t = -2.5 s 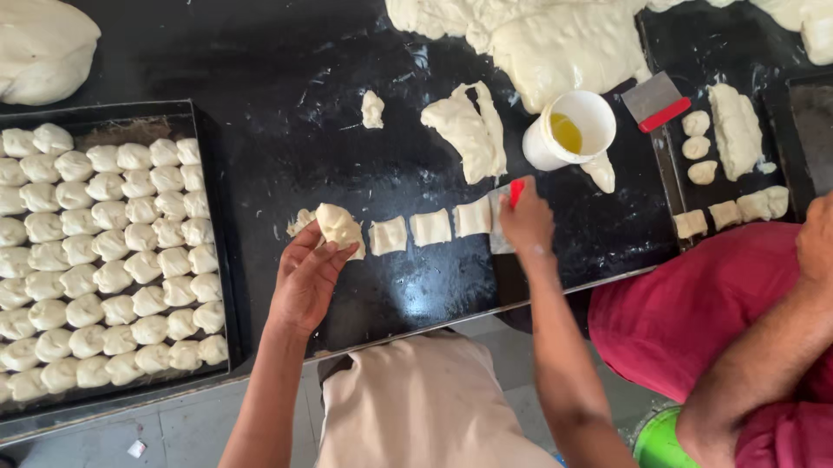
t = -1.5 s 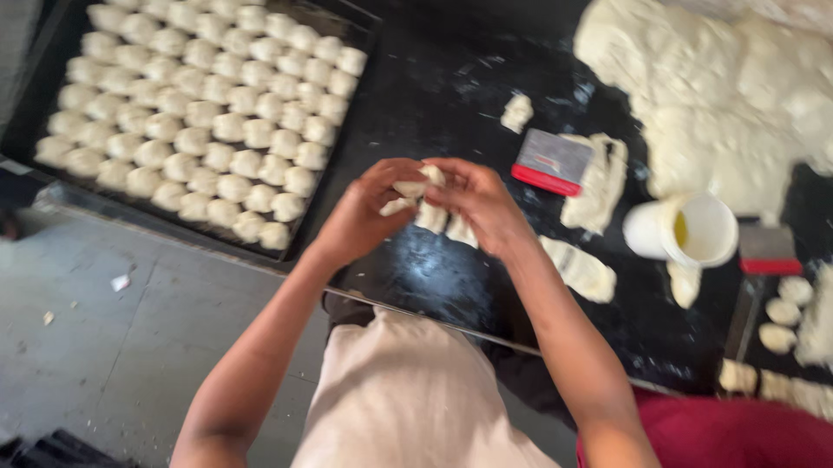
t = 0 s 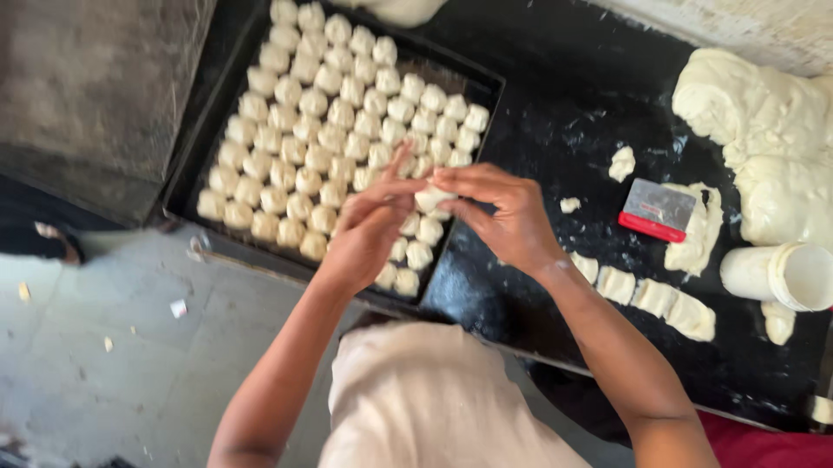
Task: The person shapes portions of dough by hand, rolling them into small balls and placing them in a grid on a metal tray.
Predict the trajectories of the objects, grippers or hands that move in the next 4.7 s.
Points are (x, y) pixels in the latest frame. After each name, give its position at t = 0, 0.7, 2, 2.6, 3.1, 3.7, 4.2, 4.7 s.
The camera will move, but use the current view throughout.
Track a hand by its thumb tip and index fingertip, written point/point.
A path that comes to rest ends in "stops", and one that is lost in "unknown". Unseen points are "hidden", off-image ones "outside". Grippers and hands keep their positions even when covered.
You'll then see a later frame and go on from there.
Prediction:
small dough portion: (433, 199) (432, 85) stops
small dough portion: hidden (539, 262) (611, 292) (589, 287) (598, 289) (562, 275) (503, 257) (466, 87)
tiny dough scrap: (542, 229) (542, 229) (538, 246) (577, 231) stops
left hand: (405, 208)/(425, 188) (400, 195)/(407, 185) (555, 248)/(556, 234) (581, 299)/(582, 280) (586, 298)/(594, 283) (556, 280)/(553, 243) (499, 278)/(522, 228) (401, 188)/(357, 135)
right hand: (458, 201)/(453, 181) (548, 263)/(550, 248) (611, 299)/(614, 274) (595, 291)/(597, 271) (607, 319)/(624, 298) (574, 316)/(575, 306) (514, 252)/(516, 213) (493, 66)/(481, 53)

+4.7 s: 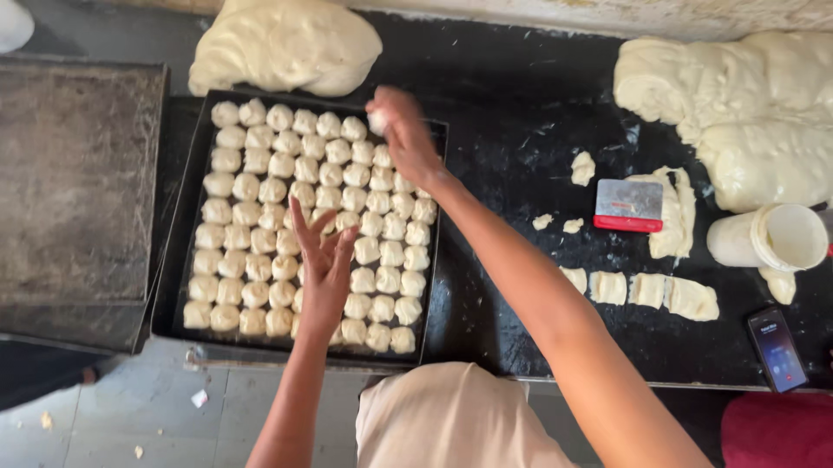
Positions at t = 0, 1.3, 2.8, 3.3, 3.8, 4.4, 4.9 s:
small dough portion: hidden (479, 250) (421, 259) (405, 129) stops
small dough portion: (573, 279) (573, 279) (573, 279) (573, 279) (512, 262) (491, 250) (479, 243)
left hand: (349, 236)/(291, 201) (493, 282)/(489, 256) (413, 258)/(390, 218) (343, 270)/(308, 234) (544, 271)/(557, 235) (538, 271)/(541, 241) (527, 265)/(524, 241)
right hand: (395, 95)/(381, 85) (502, 266)/(499, 224) (432, 293)/(426, 248) (460, 192)/(442, 178) (554, 264)/(549, 243) (540, 270)/(537, 236) (550, 251)/(533, 235)

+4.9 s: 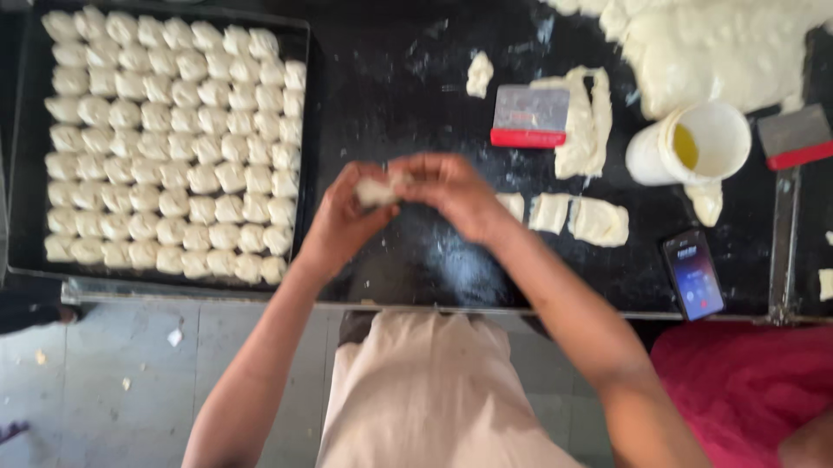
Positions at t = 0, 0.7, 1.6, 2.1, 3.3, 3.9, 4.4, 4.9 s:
small dough portion: (377, 191) (308, 191) (305, 109) (304, 80) (284, 50) stops
left hand: (389, 212)/(384, 186) (321, 196)/(309, 154) (171, 126)/(198, 81) (295, 102)/(289, 70) (107, 236)/(66, 218) (111, 220)/(90, 209) (133, 221)/(114, 215) (119, 237)/(106, 233)
right hand: (402, 197)/(392, 179) (332, 214)/(330, 192) (258, 149)/(228, 125) (416, 195)/(411, 188) (298, 100)/(307, 100) (181, 134)/(187, 91) (633, 47)/(627, 54) (697, 123)/(692, 127)

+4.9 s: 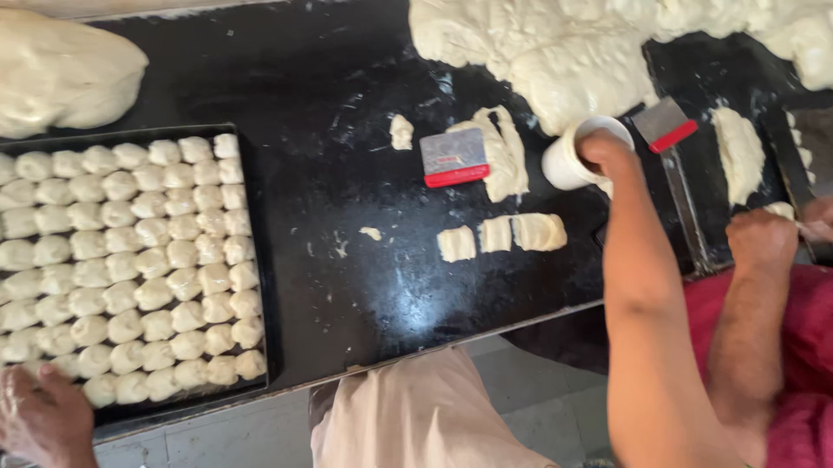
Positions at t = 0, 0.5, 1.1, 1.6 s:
left hand: (48, 379)/(29, 379) (30, 398)/outside outside outside
right hand: (577, 142)/(575, 145) (406, 61)/(435, 93) outside outside

